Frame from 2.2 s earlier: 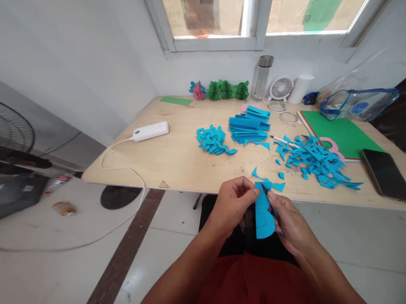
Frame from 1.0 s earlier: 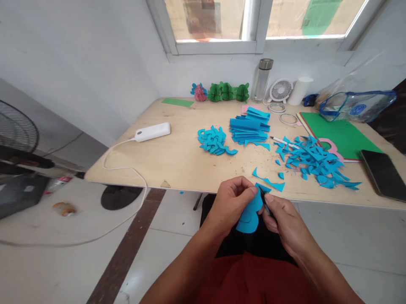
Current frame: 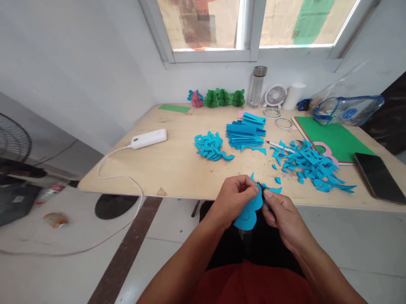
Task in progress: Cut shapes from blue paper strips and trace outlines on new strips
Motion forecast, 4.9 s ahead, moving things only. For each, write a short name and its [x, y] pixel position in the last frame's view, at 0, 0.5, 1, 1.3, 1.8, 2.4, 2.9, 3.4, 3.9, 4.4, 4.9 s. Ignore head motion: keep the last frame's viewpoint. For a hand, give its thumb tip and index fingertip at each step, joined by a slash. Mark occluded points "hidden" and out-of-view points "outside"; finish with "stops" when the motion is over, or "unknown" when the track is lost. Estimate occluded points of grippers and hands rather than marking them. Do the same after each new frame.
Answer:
blue paper piece with traced outline: [250, 210] [256, 182] [257, 172] [260, 171] [252, 162] [255, 163] [258, 163] [256, 164] stops
small dark scissors: [265, 194] [269, 175] [276, 173] [280, 166] [266, 184] [269, 181] [272, 180] [270, 181] stops
left hand: [260, 191]/[257, 196] [266, 166]/[260, 173] [254, 158]/[249, 164] [261, 170]/[257, 174] [256, 163]/[253, 165] [259, 165]/[257, 167] stops
right hand: [263, 189]/[270, 215] [270, 167]/[266, 185] [265, 174]/[267, 182] [270, 166]/[271, 174] [267, 177]/[258, 190] [272, 172]/[261, 185] [276, 171]/[263, 186] [273, 172]/[261, 186] [274, 173]/[261, 186] [271, 172]/[262, 187] [269, 172]/[261, 187]

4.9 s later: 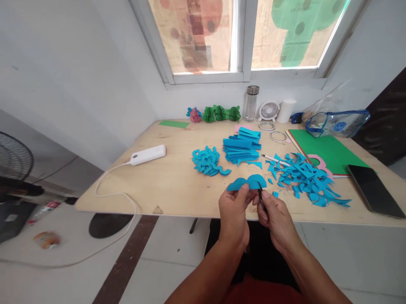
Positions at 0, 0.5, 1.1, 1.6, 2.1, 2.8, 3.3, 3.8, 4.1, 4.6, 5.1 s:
blue paper piece with traced outline: [247, 182] [247, 182] [246, 182] [247, 184] [248, 184] [247, 186] [248, 187] [250, 189] stops
small dark scissors: [261, 198] [261, 198] [260, 199] [261, 200] [262, 201] [260, 204] [259, 205] [258, 208] stops
left hand: [252, 183]/[251, 185] [251, 184]/[250, 183] [256, 186]/[255, 193] [260, 190]/[256, 197] [260, 192]/[258, 199] [258, 197]/[256, 196] [256, 196]/[256, 194] [258, 200]/[258, 196] [256, 198]/[254, 197] [255, 198]/[249, 201] [258, 201]/[250, 208]
right hand: [262, 190]/[255, 205] [262, 190]/[255, 205] [261, 192]/[256, 209] [261, 194]/[257, 210] [262, 195]/[257, 211] [260, 199]/[256, 217] [259, 202]/[254, 220] stops

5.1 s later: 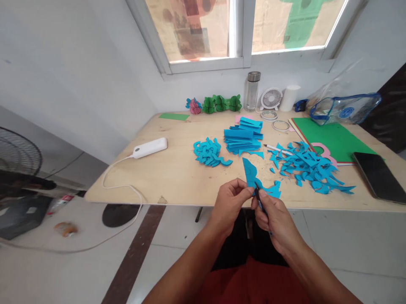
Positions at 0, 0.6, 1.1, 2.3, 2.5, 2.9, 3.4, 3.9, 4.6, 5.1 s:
blue paper piece with traced outline: [252, 177] [253, 177] [255, 177] [256, 176] [256, 176] [256, 177] [258, 180] [257, 180] [259, 183] [260, 186]

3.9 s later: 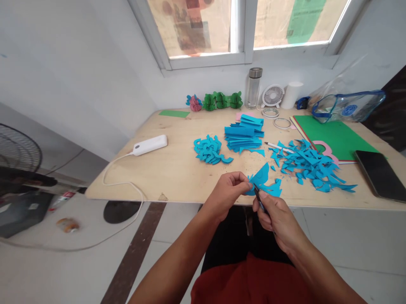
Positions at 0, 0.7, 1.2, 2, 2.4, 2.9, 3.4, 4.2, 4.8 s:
blue paper piece with traced outline: [259, 178] [261, 180] [261, 184] [262, 186] [262, 186] [260, 184] [253, 174] [261, 176] [249, 169]
small dark scissors: [258, 195] [258, 197] [258, 198] [257, 197] [257, 197] [257, 197] [266, 188] [272, 175] [283, 179]
left hand: [255, 186]/[248, 190] [256, 189]/[250, 193] [256, 192]/[250, 194] [254, 194]/[251, 194] [255, 193]/[250, 194] [257, 191]/[250, 191] [254, 182]/[247, 181] [248, 172]/[247, 170] [248, 174]/[243, 173]
right hand: [258, 190]/[254, 210] [258, 192]/[254, 211] [258, 191]/[254, 211] [258, 192]/[253, 212] [257, 191]/[253, 211] [257, 190]/[253, 209] [266, 182]/[258, 192] [260, 178]/[266, 185] [284, 176]/[272, 178]

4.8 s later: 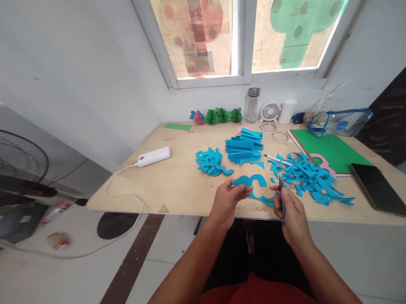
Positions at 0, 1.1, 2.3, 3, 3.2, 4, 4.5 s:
blue paper piece with traced outline: [249, 181] [260, 184] [261, 185] [259, 189] [260, 191] [255, 182] [254, 182]
small dark scissors: [281, 191] [261, 201] [261, 199] [261, 200] [261, 201] [259, 206] [259, 205]
left hand: [248, 185]/[243, 185] [261, 193]/[252, 195] [258, 193]/[252, 194] [255, 193]/[249, 197] [253, 195]/[248, 198] [253, 189]/[248, 194] [252, 190]/[248, 194]
right hand: [282, 187]/[271, 190] [264, 197]/[262, 219] [261, 198]/[262, 217] [261, 200]/[257, 214] [262, 200]/[258, 215] [259, 201]/[253, 213] [258, 200]/[253, 212]

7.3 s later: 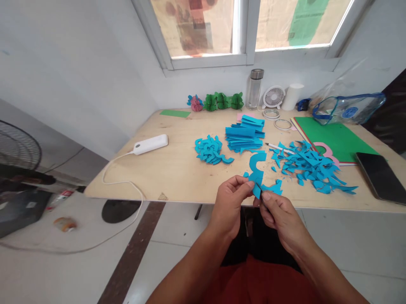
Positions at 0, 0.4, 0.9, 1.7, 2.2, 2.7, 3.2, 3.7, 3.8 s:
small dark scissors: [261, 195] [262, 196] [263, 197] [265, 201] [265, 202] [266, 203] [265, 202] stops
right hand: [263, 191]/[256, 209] [263, 191]/[257, 209] [263, 194]/[257, 211] [265, 194]/[265, 214] [264, 195]/[261, 213] [266, 195]/[260, 212] [265, 195]/[260, 209] [263, 196]/[256, 207] [263, 195]/[256, 208]

